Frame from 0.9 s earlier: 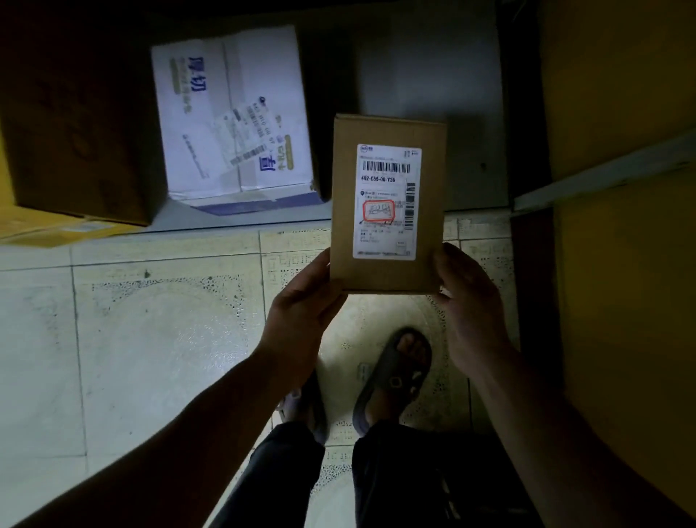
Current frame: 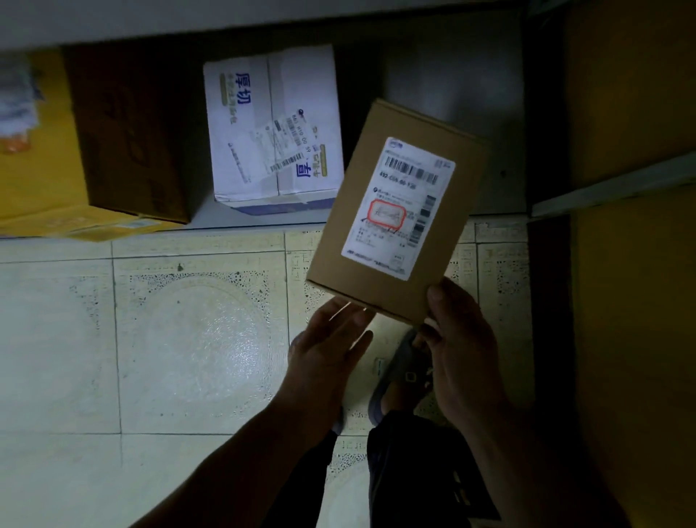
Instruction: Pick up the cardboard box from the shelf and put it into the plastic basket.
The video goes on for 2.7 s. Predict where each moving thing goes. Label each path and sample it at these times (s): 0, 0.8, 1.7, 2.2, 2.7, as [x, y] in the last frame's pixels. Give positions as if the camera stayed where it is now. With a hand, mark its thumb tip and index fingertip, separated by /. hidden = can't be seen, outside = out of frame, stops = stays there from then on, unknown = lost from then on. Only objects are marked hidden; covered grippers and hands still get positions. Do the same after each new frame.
small brown cardboard box with white shipping label: [396, 211] [462, 434] outside outside outside
left hand: [367, 322]/[360, 297] [392, 392]/[421, 372] outside outside outside
right hand: [430, 286]/[423, 275] [529, 501]/[534, 492] outside outside outside

